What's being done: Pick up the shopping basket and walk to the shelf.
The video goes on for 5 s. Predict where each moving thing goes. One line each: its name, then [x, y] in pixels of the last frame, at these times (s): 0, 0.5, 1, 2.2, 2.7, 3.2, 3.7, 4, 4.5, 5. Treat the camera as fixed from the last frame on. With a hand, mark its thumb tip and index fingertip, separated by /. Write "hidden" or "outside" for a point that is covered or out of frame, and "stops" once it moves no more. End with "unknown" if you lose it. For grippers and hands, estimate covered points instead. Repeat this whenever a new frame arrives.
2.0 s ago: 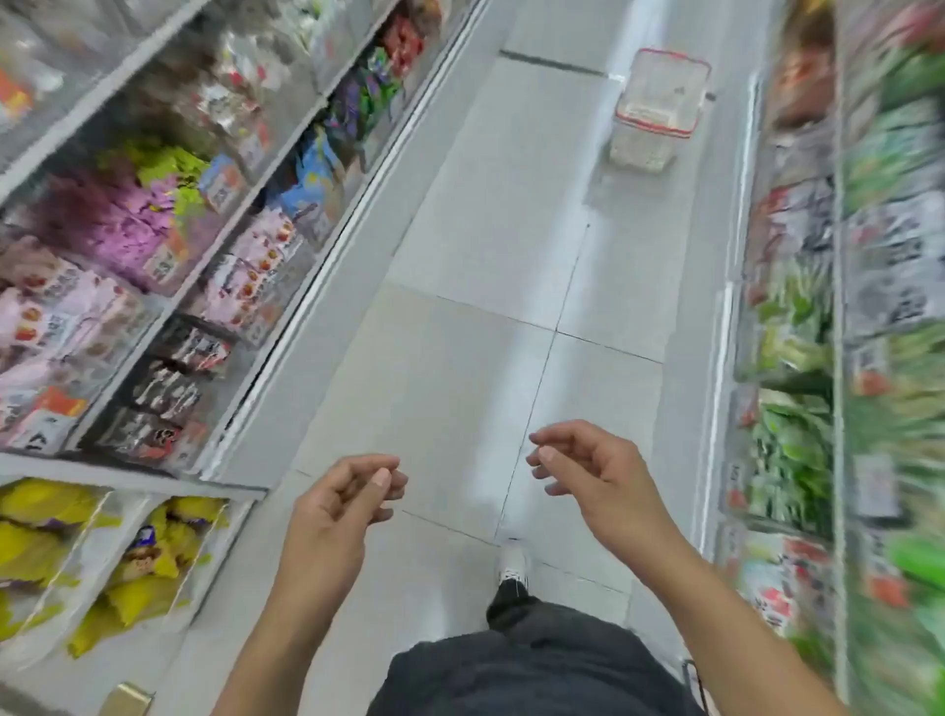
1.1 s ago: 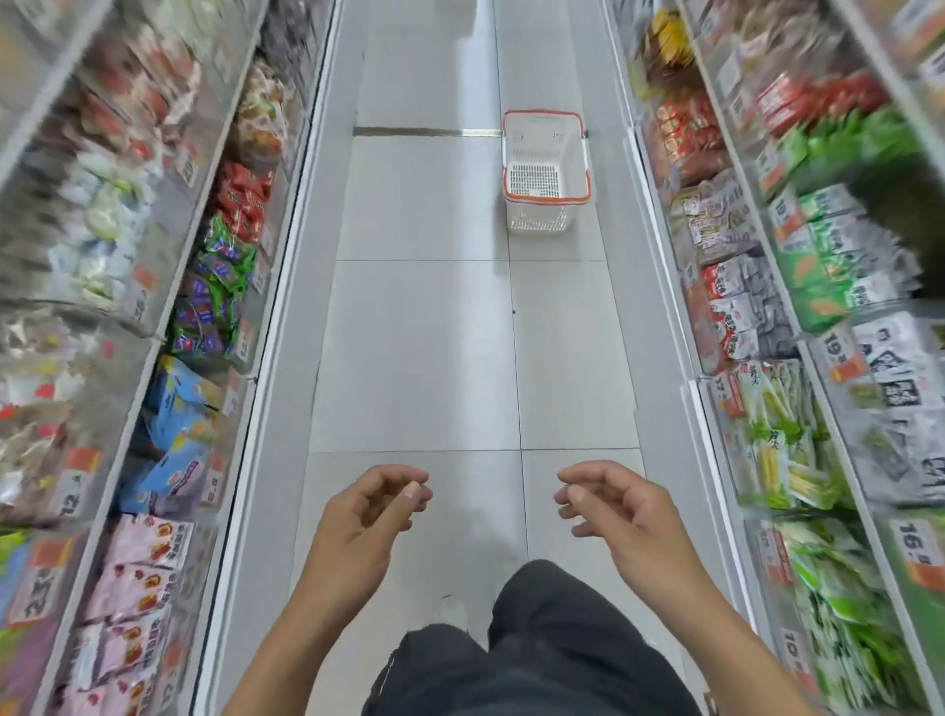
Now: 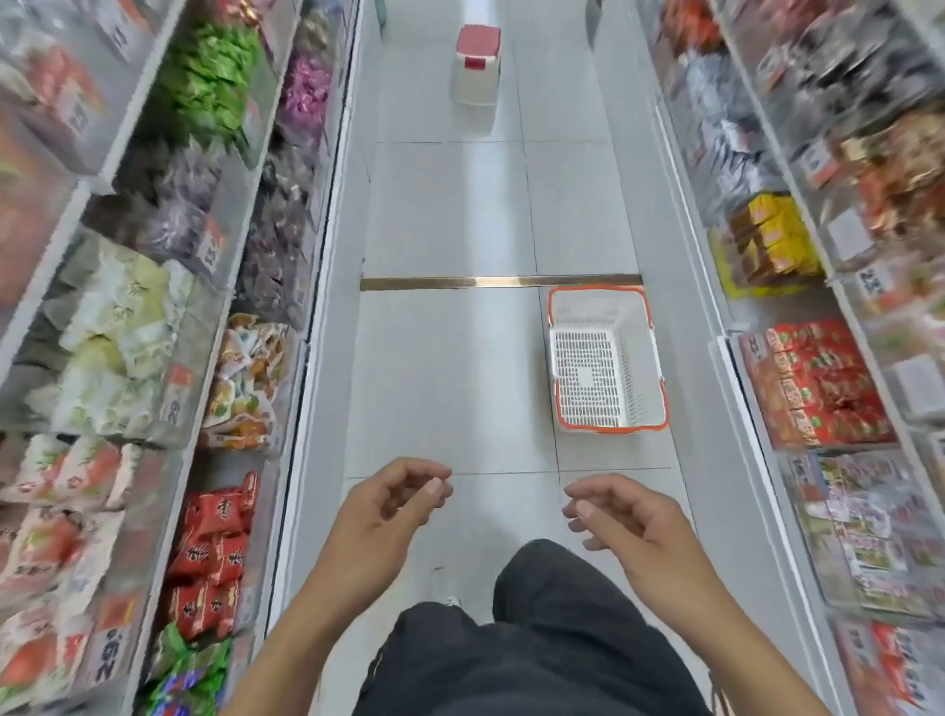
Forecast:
white shopping basket with orange handles: [602, 363] [602, 363] [602, 363] [607, 339] [642, 123] [481, 51] outside outside outside outside
left hand: [434, 484]/[450, 478] [501, 182]/[512, 183] [591, 108]/[597, 111] [572, 274]/[568, 273] [523, 71]/[521, 70] [371, 69]/[365, 67] outside outside outside outside
right hand: [578, 509]/[570, 499] [601, 178]/[596, 166] [645, 170]/[645, 162] [609, 410]/[607, 408] [707, 201]/[728, 195] [597, 72]/[599, 60] outside outside outside outside

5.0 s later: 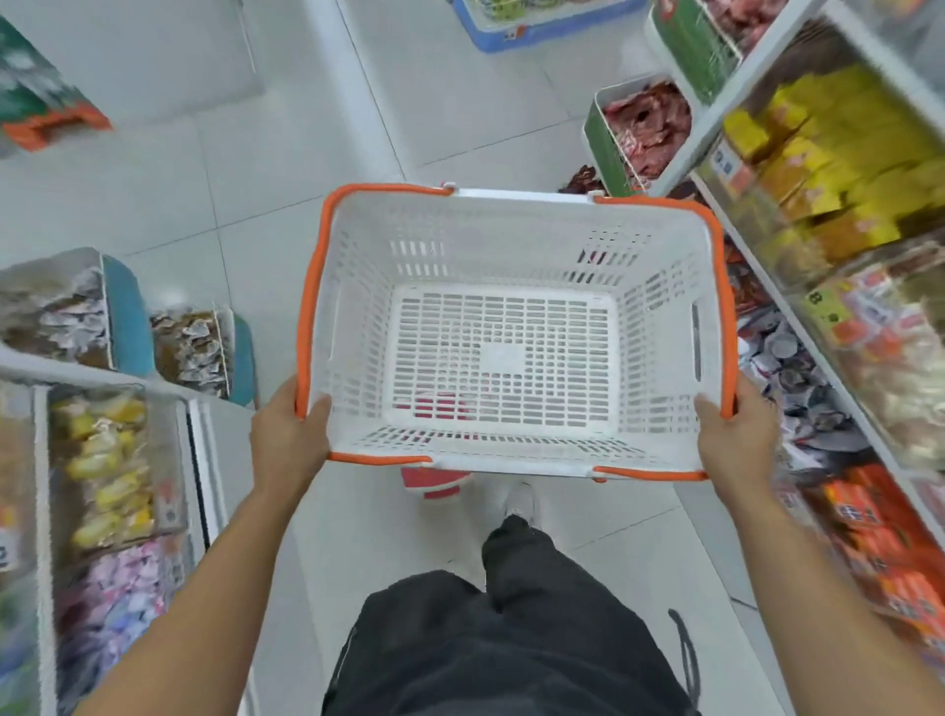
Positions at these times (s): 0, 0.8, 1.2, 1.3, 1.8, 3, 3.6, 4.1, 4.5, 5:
white shopping basket with orange handles: [511, 340] [616, 453] [629, 475] [631, 474] [641, 454] [499, 271] [484, 262] stops
white shopping basket with orange handles: hidden hidden hidden hidden hidden [619, 482] [619, 482] [619, 482] [617, 481] [600, 416]
left hand: [321, 396]/[321, 381] [551, 384]/[551, 384] [571, 409]/[577, 400] [575, 407]/[581, 397] [568, 364]/[566, 363] [449, 271]/[447, 272] [496, 301]/[489, 303] [581, 416]/[580, 400] [587, 403]/[591, 397] [567, 341]/[572, 340]
right hand: [703, 400]/[708, 367] [659, 555]/[661, 552] [648, 578]/[648, 578] [653, 579]/[652, 579] [694, 569]/[697, 568] [498, 315]/[504, 319] [519, 330]/[518, 336] [626, 515]/[633, 531] [657, 567]/[665, 581] [625, 496]/[623, 500]

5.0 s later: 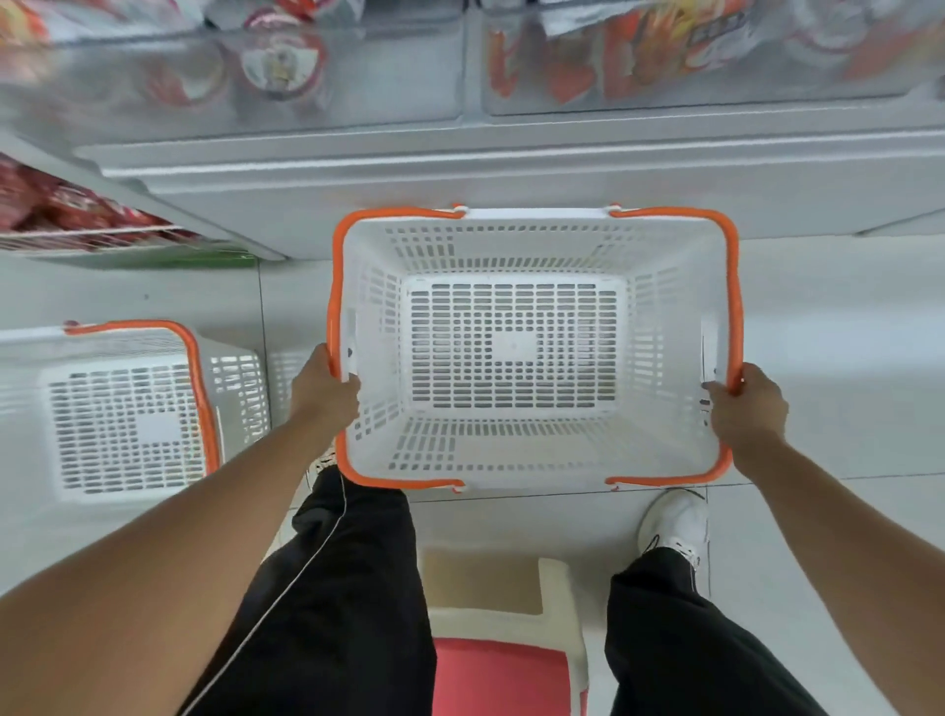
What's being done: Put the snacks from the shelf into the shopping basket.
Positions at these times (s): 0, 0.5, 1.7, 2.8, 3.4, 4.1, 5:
clear plastic snack bin: [694, 52] [694, 52] outside [782, 72] stops
handful of small white snack cups: hidden hidden hidden [617, 25] outside outside outside
left hand: [348, 375]/[347, 360] [491, 237]/[485, 206] outside [637, 111]/outside [655, 57]/outside [680, 36]/outside outside
right hand: [717, 385]/[723, 395] [633, 218]/[672, 135] outside [765, 35]/outside outside [764, 7]/outside outside

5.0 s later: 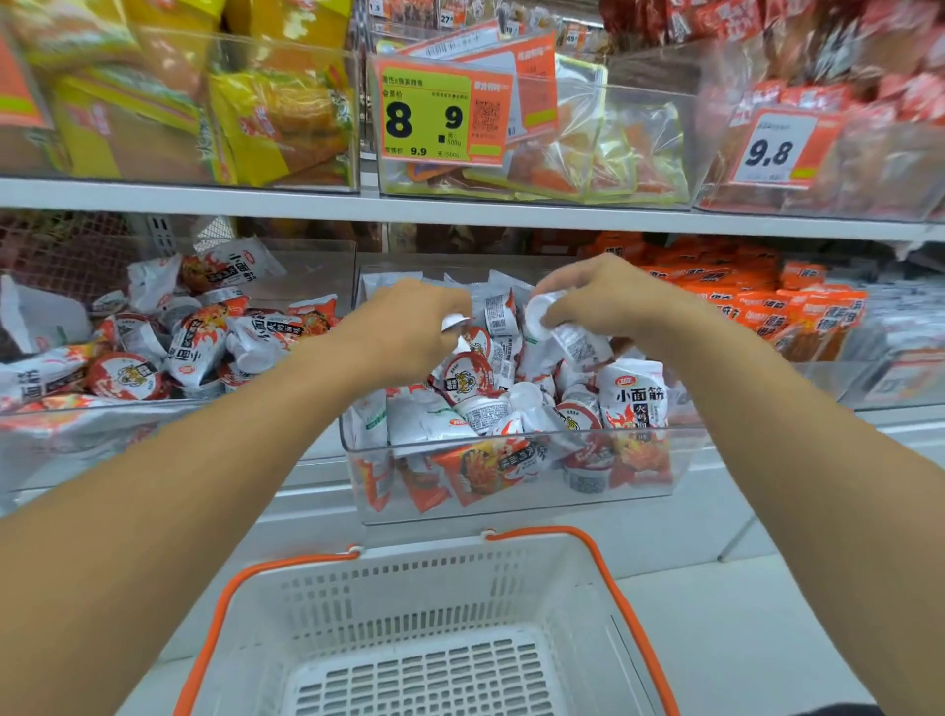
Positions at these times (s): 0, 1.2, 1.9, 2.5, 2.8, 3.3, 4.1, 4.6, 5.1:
handful of small white snack cups: [455, 325] outside stops
handful of red-lidded snack cups: [561, 328] outside outside outside outside outside outside outside hidden
pair of small red-lidded snack cups: hidden hidden hidden [501, 373] [478, 391] [501, 408] [497, 366] hidden outside
bunch of snack cups and orange-white packets: hidden hidden hidden [618, 406] [614, 400] [606, 408] [626, 363] outside outside
left hand: [457, 322]/[463, 326] [423, 715]/outside [509, 382]/[480, 318] [493, 347]/[487, 323] [467, 357]/[480, 323] [516, 381]/[468, 366] [499, 319]/[483, 326] [438, 656]/[436, 626] outside
right hand: [543, 314]/[527, 297] outside [541, 395]/[562, 371] [585, 408]/[574, 395] [572, 404]/[571, 378] [599, 431]/[568, 394] [601, 346]/[586, 308] [648, 629]/[571, 567] outside

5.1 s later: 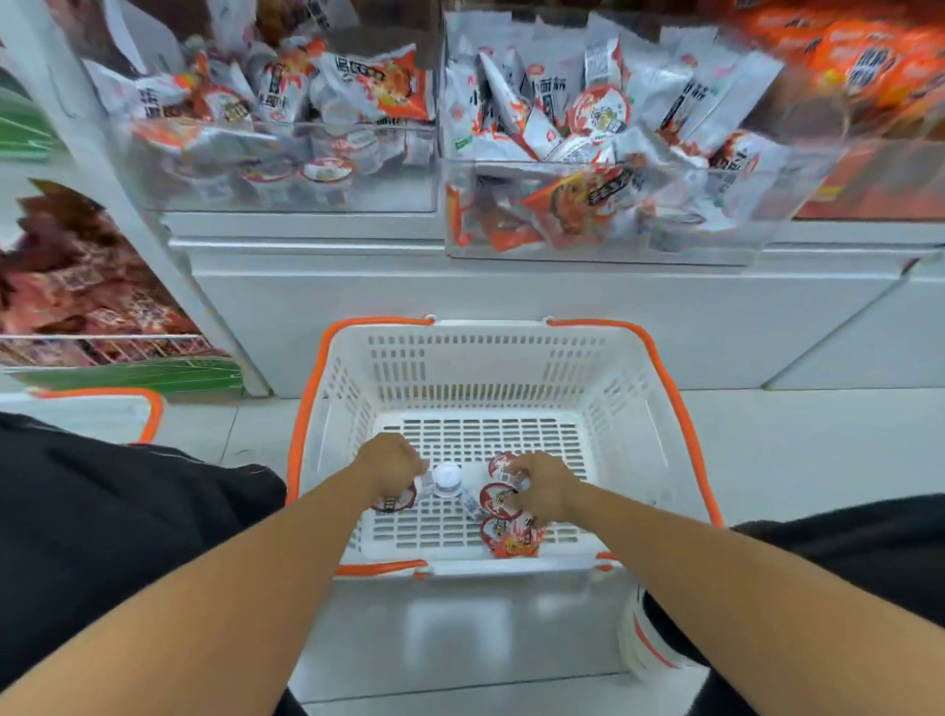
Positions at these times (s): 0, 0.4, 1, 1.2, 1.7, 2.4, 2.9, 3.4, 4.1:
pair of small red-lidded snack cups: [402, 492] [451, 406] [451, 406] [451, 406] [451, 406] [451, 406] hidden hidden hidden
orange-white snack packet: [583, 199] [583, 199] [583, 199] [583, 189] [582, 93] outside [412, 459] [422, 430] [422, 430]
handful of small white snack cups: hidden hidden [685, 150] [665, 157] [642, 158] outside [531, 484] [513, 416] hidden
left hand: [423, 468]/[410, 477] [471, 385]/[475, 399] [679, 164]/[620, 151] [659, 167]/[614, 163] [597, 86]/[576, 85] outside [410, 433]/[399, 446] [494, 386]/[482, 407] [523, 181]/[540, 98]
right hand: [509, 500]/[511, 475] [509, 426]/[500, 421] [656, 108]/[677, 108] [629, 171]/[628, 165] [624, 170]/[621, 149] [793, 8]/outside [533, 493]/[527, 471] [525, 414]/[505, 413] [616, 177]/[593, 67]

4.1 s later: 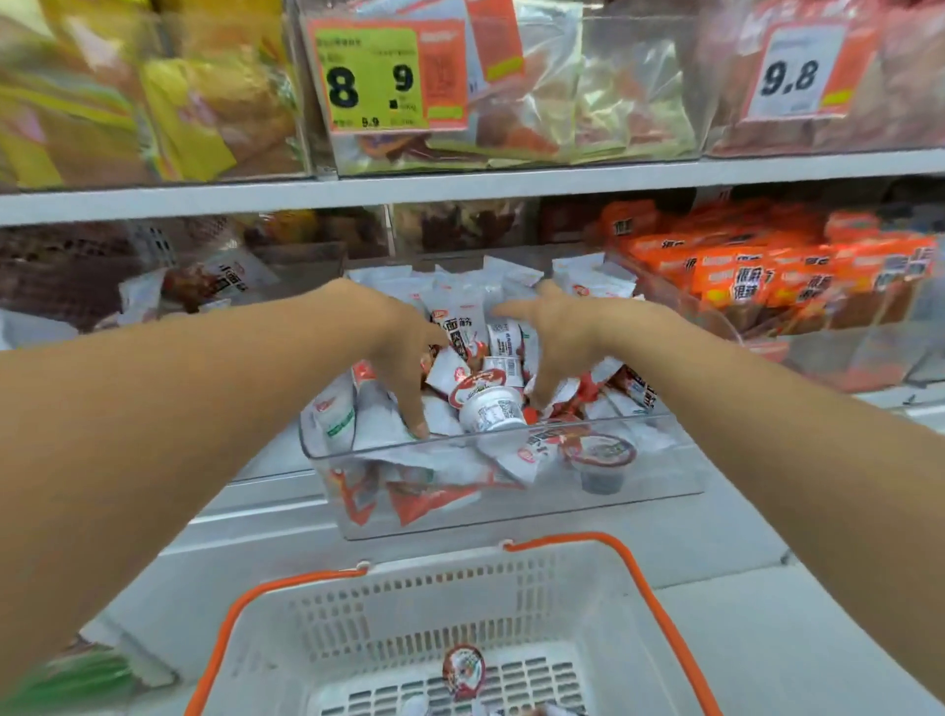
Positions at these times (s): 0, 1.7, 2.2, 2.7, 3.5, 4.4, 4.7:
handful of orange-white snack packets: [428, 399] [381, 364] [352, 617] outside outside hidden hidden
bunch of white snack cups and a packet: [539, 369] [526, 352] [607, 282] outside outside hidden hidden
handful of white and orange snack packets: hidden hidden hidden hidden hidden [457, 371] [455, 323]
pair of small white snack cups: hidden hidden hidden [514, 427] [514, 427] [526, 401] [556, 350]
left hand: [428, 433]/[446, 334] [377, 333]/[401, 306] unknown
right hand: [531, 411]/[489, 306] [519, 377]/[526, 342] [633, 331]/[533, 228] outside [562, 705]/[521, 708] [522, 416]/[494, 375] [540, 351]/[529, 340]

